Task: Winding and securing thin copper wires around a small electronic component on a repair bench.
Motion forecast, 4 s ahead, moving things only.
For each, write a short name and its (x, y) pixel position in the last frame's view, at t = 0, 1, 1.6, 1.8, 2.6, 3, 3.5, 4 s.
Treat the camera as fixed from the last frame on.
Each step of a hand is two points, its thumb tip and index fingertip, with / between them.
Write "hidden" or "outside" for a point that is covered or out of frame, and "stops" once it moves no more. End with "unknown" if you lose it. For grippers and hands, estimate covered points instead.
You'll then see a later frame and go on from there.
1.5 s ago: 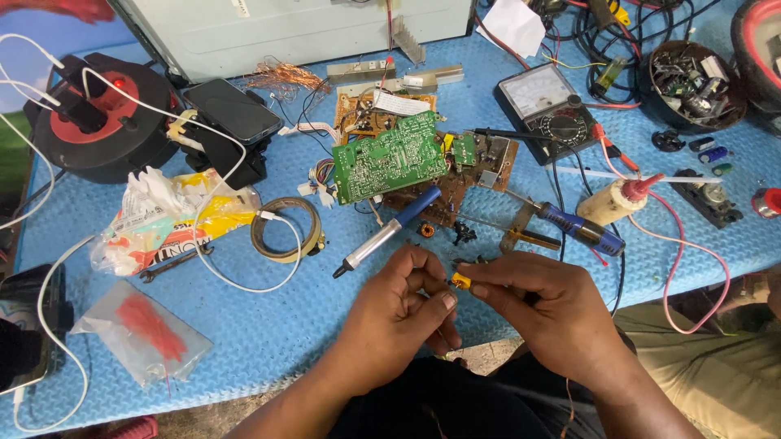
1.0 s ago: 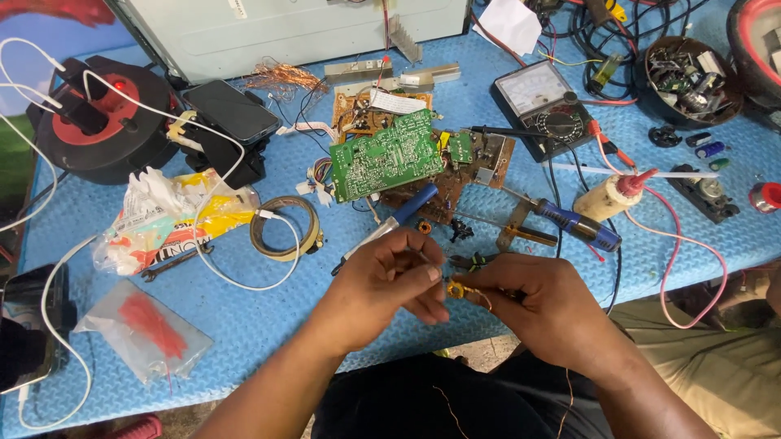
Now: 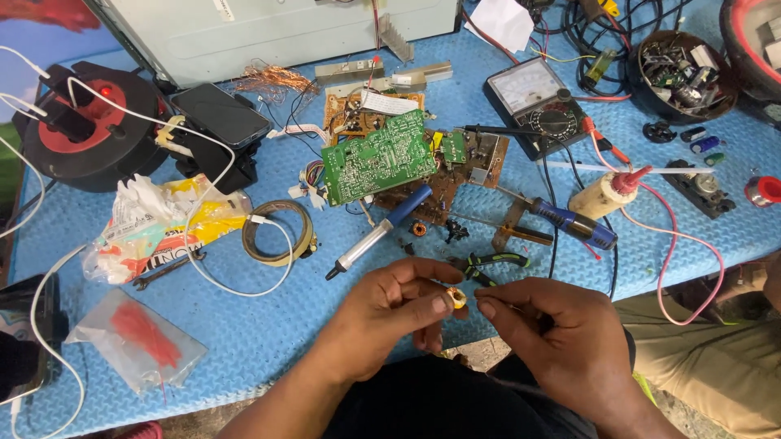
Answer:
yellow toroidal coil with copper wire: (456, 298) (458, 289) (467, 284) (464, 283) (454, 313) (456, 317) (455, 306) (459, 308)
left hand: (447, 302)/(459, 280) (460, 303)/(462, 272) (466, 302)/(468, 269) (458, 294)/(466, 273) (450, 318)/(462, 316) (450, 324)/(460, 312) (451, 319)/(463, 298) (459, 327)/(461, 297)
right hand: (487, 308)/(483, 298) (479, 308)/(494, 317) (486, 301)/(493, 285) (482, 306)/(479, 283) (487, 320)/(474, 302) (478, 331)/(470, 304) (478, 312)/(479, 290) (494, 310)/(495, 292)

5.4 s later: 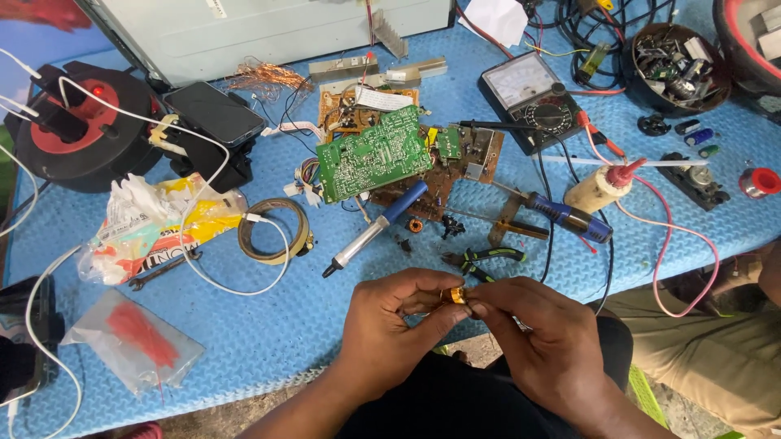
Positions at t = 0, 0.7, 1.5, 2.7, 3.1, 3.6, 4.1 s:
yellow toroidal coil with copper wire: (456, 295) (460, 294) (459, 307) (448, 329) (438, 297) (450, 302) (443, 296)
left hand: (466, 312)/(459, 282) (465, 310)/(465, 279) (461, 318)/(464, 295) (437, 324)/(471, 298) (435, 315)/(447, 268) (434, 316)/(460, 269) (444, 308)/(455, 282)
right hand: (479, 307)/(470, 295) (483, 310)/(481, 296) (481, 314)/(474, 297) (470, 333)/(462, 316) (492, 316)/(486, 295) (466, 311)/(464, 304) (499, 311)/(471, 316)

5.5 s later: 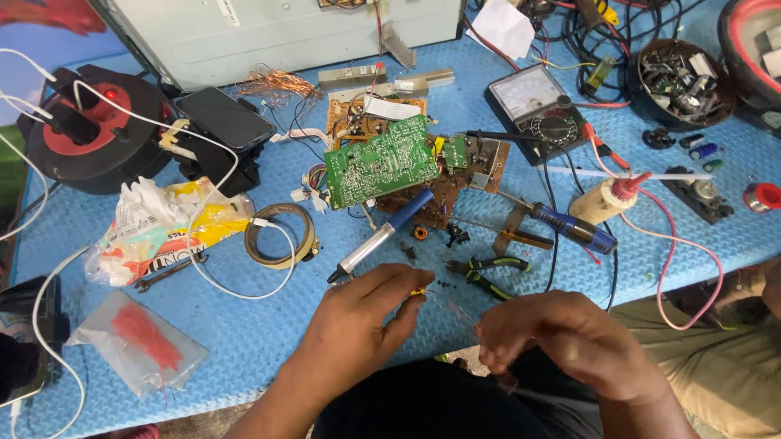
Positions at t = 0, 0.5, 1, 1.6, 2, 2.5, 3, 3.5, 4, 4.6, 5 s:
yellow toroidal coil with copper wire: (417, 291) (406, 263) (429, 281) (448, 306) (453, 301) (446, 288) (430, 266) (420, 278) (433, 271) (440, 283) (427, 259)
left hand: (418, 300)/(430, 277) (403, 276)/(416, 256) (427, 287)/(434, 275) (440, 295)/(449, 293) (441, 312)/(450, 293) (441, 299)/(456, 273) (422, 273)/(437, 260) (412, 262)/(424, 270) (428, 284)/(441, 259) (428, 289)/(442, 274) (416, 277)/(425, 242)
right hand: (560, 345)/(502, 363) (509, 400)/(492, 403) (460, 320)/(477, 271) (465, 323)/(457, 313) (475, 307)/(467, 294) (479, 312)/(471, 277) (469, 395)/(451, 378) (502, 337)/(488, 308) (559, 314)/(548, 276) (647, 261)/(649, 232) (532, 304)/(530, 289)

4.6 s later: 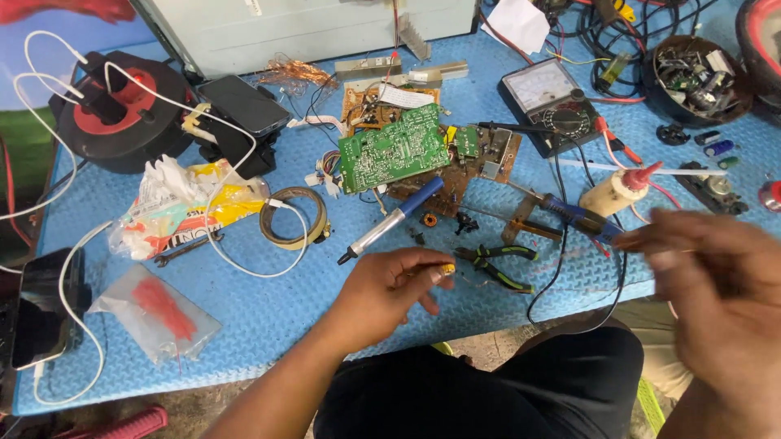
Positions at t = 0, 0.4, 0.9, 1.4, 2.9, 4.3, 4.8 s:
yellow toroidal coil with copper wire: (448, 268) (437, 244) (445, 286) (504, 369) (521, 384) (503, 380) (503, 381)
left hand: (436, 273)/(450, 260) (425, 260)/(435, 228) (435, 302)/(443, 268) (488, 389)/(503, 359) (502, 393)/(508, 374) (494, 376)/(503, 370) (498, 372)/(501, 372)
right hand: (656, 248)/(659, 220) (539, 287)/(538, 273) (504, 385)/(506, 341) (506, 395)/(522, 360) (510, 397)/(531, 374) (515, 397)/(511, 368) (519, 378)/(510, 375)

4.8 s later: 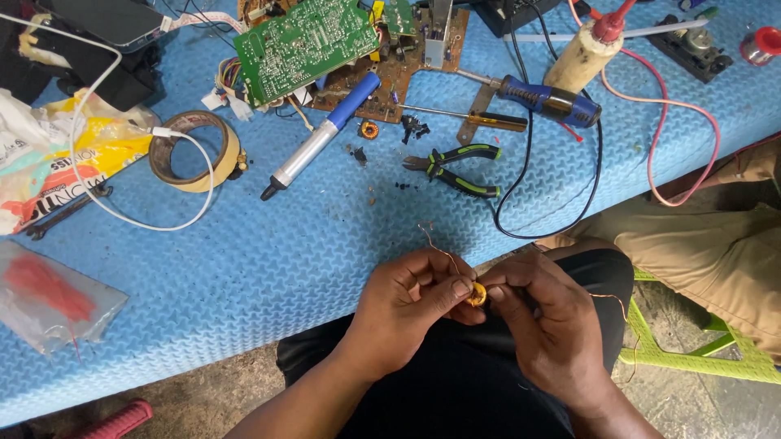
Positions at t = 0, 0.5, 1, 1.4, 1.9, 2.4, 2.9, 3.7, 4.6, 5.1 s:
yellow toroidal coil with copper wire: (476, 294) (468, 283) (466, 280) (475, 280) (467, 280) (465, 283) (461, 286) (476, 296) (457, 283) (464, 285)
left hand: (468, 284)/(473, 285) (456, 275)/(460, 270) (454, 277)/(457, 264) (463, 274)/(470, 267) (453, 271)/(460, 270) (455, 272)/(461, 273) (456, 280)/(459, 284) (464, 287)/(467, 289) (444, 274)/(451, 270) (454, 279)/(454, 273)
right hand: (494, 286)/(484, 286) (486, 284)/(484, 278) (487, 286)/(478, 290) (488, 285)/(481, 281) (485, 288)/(476, 271) (489, 286)/(487, 274) (491, 296)/(484, 282) (504, 294)/(501, 281) (493, 281)/(482, 272) (488, 287)/(470, 276)

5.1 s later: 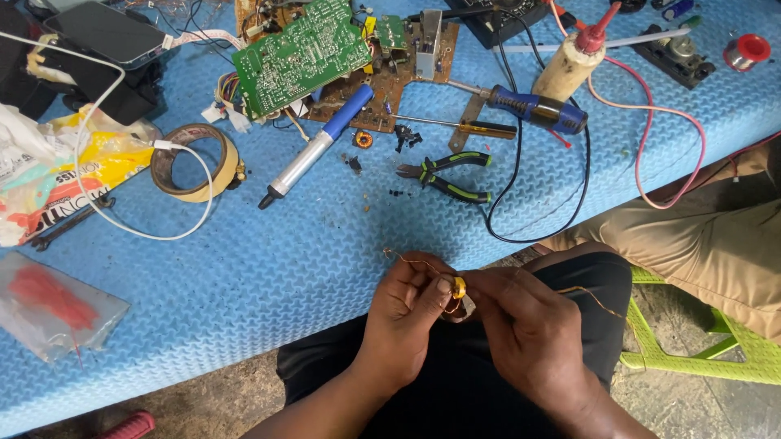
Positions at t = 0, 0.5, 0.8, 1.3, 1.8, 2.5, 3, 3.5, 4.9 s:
yellow toroidal coil with copper wire: (458, 288) (470, 283) (471, 290) (468, 315) (480, 330) (445, 311) (443, 310) (439, 298) (417, 254)
left hand: (448, 282)/(447, 276) (455, 291)/(454, 281) (468, 301)/(479, 268) (477, 326)/(484, 313) (485, 344)/(490, 330) (457, 327)/(459, 312) (455, 327)/(459, 311) (454, 307)/(448, 307) (411, 259)/(438, 236)
right hand: (480, 289)/(463, 279) (468, 313)/(489, 290) (486, 307)/(491, 305) (508, 321)/(501, 321) (544, 324)/(529, 338) (516, 292)/(490, 270) (549, 310)/(527, 309) (473, 307)/(460, 297) (688, 297)/(616, 368)

